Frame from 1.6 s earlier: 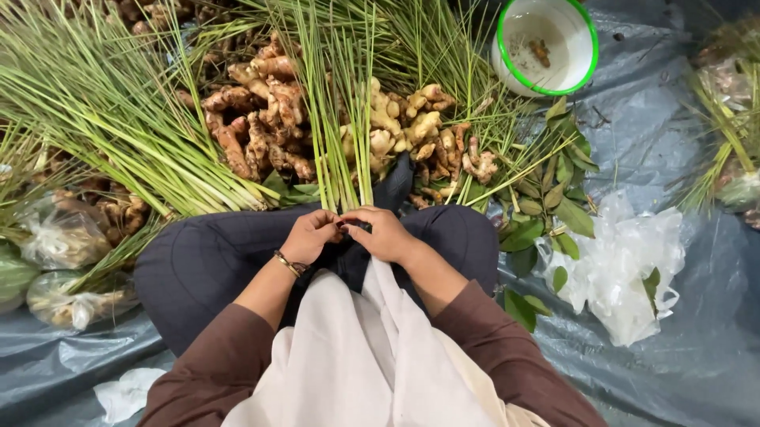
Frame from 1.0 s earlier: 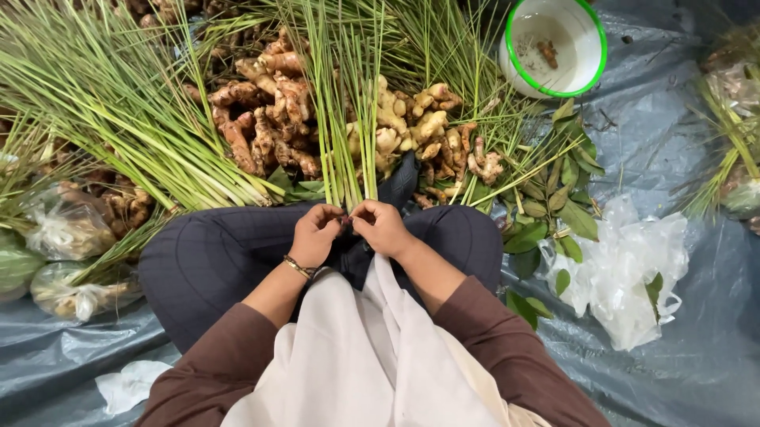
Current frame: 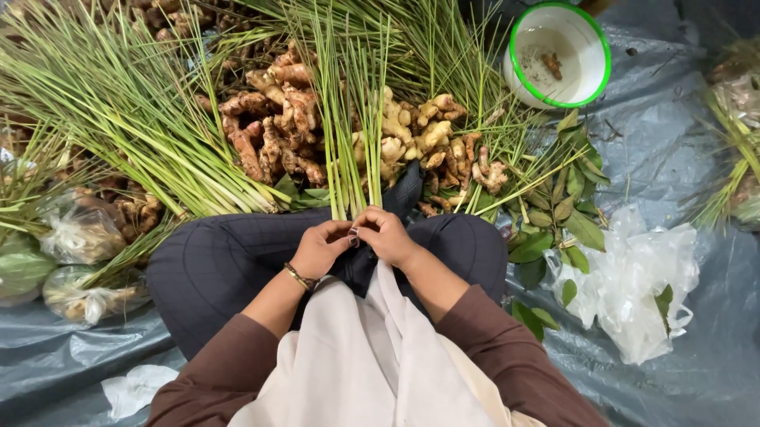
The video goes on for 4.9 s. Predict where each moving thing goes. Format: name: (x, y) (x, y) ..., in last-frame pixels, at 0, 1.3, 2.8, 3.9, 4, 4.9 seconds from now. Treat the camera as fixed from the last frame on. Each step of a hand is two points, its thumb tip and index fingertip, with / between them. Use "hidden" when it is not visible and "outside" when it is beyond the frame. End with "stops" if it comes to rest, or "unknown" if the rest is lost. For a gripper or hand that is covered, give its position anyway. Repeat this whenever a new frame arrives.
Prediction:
blue-grey cloth: (375, 236) (375, 236) (365, 239) (338, 215) (335, 215) (348, 223)
long reddish galangal root: (243, 149) (243, 149) (225, 156) stops
lemongrass stalk: hidden hidden (136, 123) (379, 155) (375, 151) (359, 154)
left hand: (356, 243)/(355, 227) (260, 187)/(244, 191) (191, 167)/(204, 176) (347, 224)/(361, 234) (351, 228)/(360, 241) (352, 232)/(353, 263)
right hand: (351, 233)/(351, 230) (472, 196)/(472, 200) (366, 248)/(367, 230) (342, 212)/(337, 209) (347, 208)/(340, 208) (351, 204)/(348, 219)

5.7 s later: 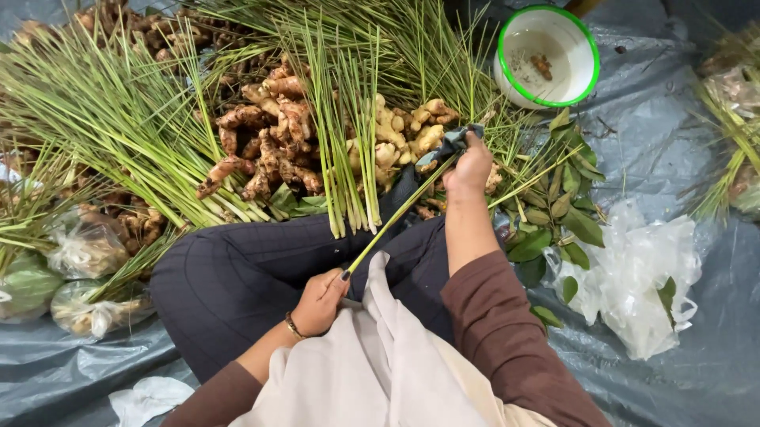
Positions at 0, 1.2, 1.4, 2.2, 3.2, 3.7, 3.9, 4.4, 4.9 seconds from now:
blue-grey cloth: (451, 144) (339, 249) (344, 263) (351, 245) (388, 211) (381, 212) (379, 213) (374, 216) (374, 218)
long reddish galangal root: (222, 172) (222, 172) (222, 172) (222, 172) (222, 172) (222, 172) (222, 172) (223, 161) (226, 137)
lemongrass stalk: (410, 202) (263, 174) (246, 182) (288, 186) (330, 159) hidden hidden hidden hidden
left hand: (343, 272)/(341, 298) (291, 194)/(307, 200) (243, 174)/(260, 182) (324, 210)/(333, 211) (348, 194)/(353, 202) (295, 185)/(298, 179) (203, 169)/(197, 155) (224, 180)/(215, 173) (225, 155)/(206, 118)
right hand: (471, 133)/(465, 132) (328, 234)/(327, 238) (340, 253)/(334, 251) (344, 231)/(339, 230) (396, 189)/(388, 193) (379, 195)/(381, 197) (376, 196)/(379, 199) (369, 201)/(372, 201) (369, 204)/(370, 205)

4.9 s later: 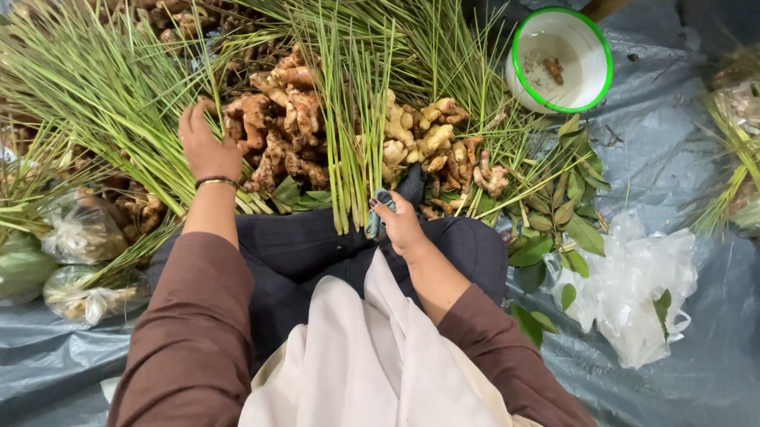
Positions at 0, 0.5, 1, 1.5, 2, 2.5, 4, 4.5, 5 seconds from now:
blue-grey cloth: (378, 213) (373, 212) (348, 216) (373, 211) (401, 194) (464, 168) (356, 229) (367, 207) (372, 222)
long reddish galangal root: (230, 128) (215, 115) stops
lemongrass stalk: (215, 101) (214, 108) (328, 150) (399, 171) (415, 183) (324, 195) (262, 170) (286, 163) (357, 186)
left hand: (226, 144)/(208, 105) (236, 165)/(229, 163) (349, 235)/(349, 228) (355, 249)/(356, 257) (343, 259)/(339, 274) (273, 258)/(280, 267) (274, 173)/(286, 175) (321, 205)/(327, 201) (346, 235)/(353, 231)
right hand: (374, 199)/(375, 200) (376, 197)/(373, 191) (345, 223)/(343, 202) (370, 193)/(368, 199) (406, 176)/(406, 180) (484, 158)/(480, 148) (350, 228)/(349, 229) (360, 207)/(362, 204) (346, 219)/(351, 218)

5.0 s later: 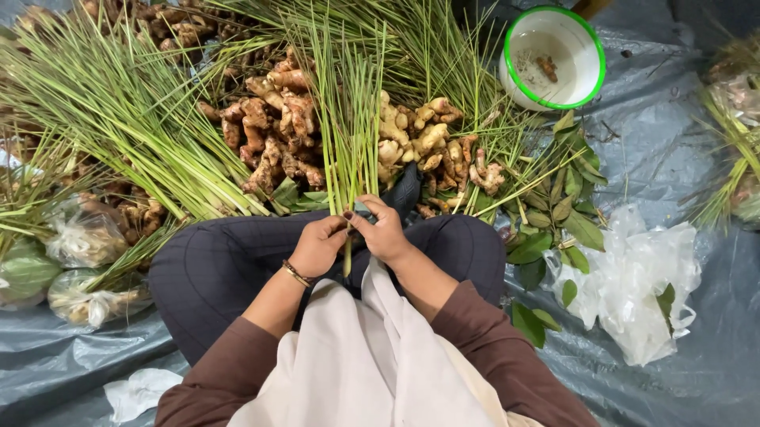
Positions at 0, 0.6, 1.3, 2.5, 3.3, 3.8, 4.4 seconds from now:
blue-grey cloth: (369, 218) (363, 213) (337, 228) (348, 223) (388, 196) (348, 210) (389, 185)
lemongrass stalk: (354, 184) (338, 182) (277, 163) (288, 156) (341, 155) (331, 152) hidden
left hand: (344, 233)/(352, 229) (343, 230)/(344, 223) (319, 212)/(320, 212) (332, 202)/(337, 202) (355, 207)/(346, 197) (327, 211)/(324, 201) (244, 175)/(242, 171)
right hand: (344, 215)/(348, 214) (350, 212)/(351, 217) (334, 241)/(334, 210) (331, 225)/(336, 232) (377, 199)/(377, 197) (349, 219)/(351, 200) (378, 187)/(378, 175)

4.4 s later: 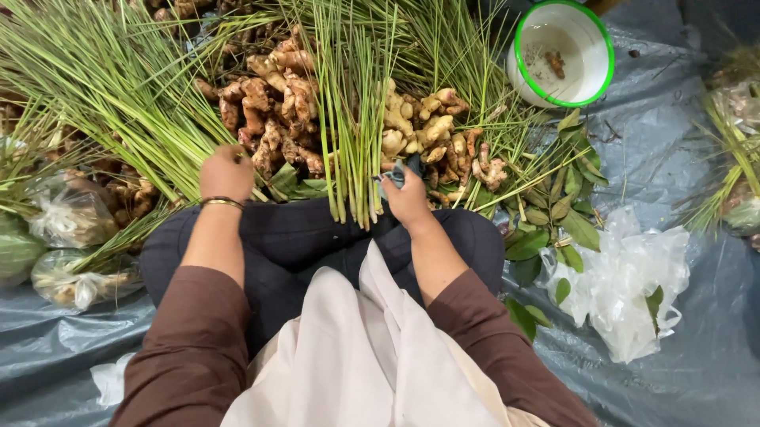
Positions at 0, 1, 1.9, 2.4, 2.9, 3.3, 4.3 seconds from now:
blue-grey cloth: (393, 178) (353, 216) (361, 209) (416, 178) (456, 172) (404, 178) (354, 211)
lemongrass stalk: hidden (135, 126) (390, 113) (423, 164) (421, 197) (320, 126) (227, 144)
left hand: (244, 159)/(242, 155) (205, 160)/(201, 163) (348, 211)/(357, 218) (367, 237)/(363, 254) (322, 260)/(316, 278) (313, 212)/(322, 226) (221, 129)/(259, 142)
right hand: (381, 179)/(382, 167) (354, 224)/(362, 220) (346, 206)/(344, 202) (416, 160)/(406, 168) (485, 147)/(476, 149) (420, 151)/(413, 152) (346, 215)/(344, 219)

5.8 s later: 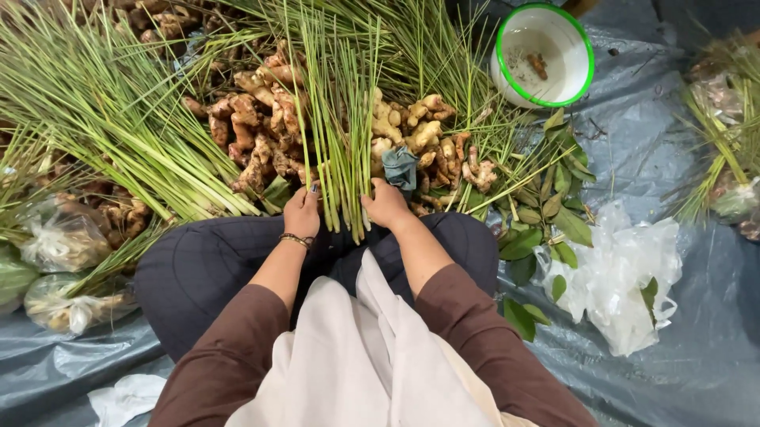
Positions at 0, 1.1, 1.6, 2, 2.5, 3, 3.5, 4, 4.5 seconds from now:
bunch of lemongrass stalks: (350, 142) (341, 139) (363, 132) (361, 133) (372, 115) (335, 125) (279, 115) (248, 129) (248, 138)
left hand: (314, 190)/(318, 190) (329, 200)/(325, 196) (318, 190)/(319, 187) (322, 194)/(320, 185) (350, 181)/(357, 177) (333, 153)/(340, 157) (312, 147)/(316, 152) (274, 141)/(291, 148) (321, 185)/(328, 192)
right hand: (363, 195)/(375, 180) (353, 196)/(358, 192) (369, 181)/(372, 175) (368, 183)/(370, 173) (363, 194)/(357, 179) (348, 207)/(348, 204) (345, 217)/(343, 199) (342, 213)/(351, 176) (336, 207)/(336, 217)

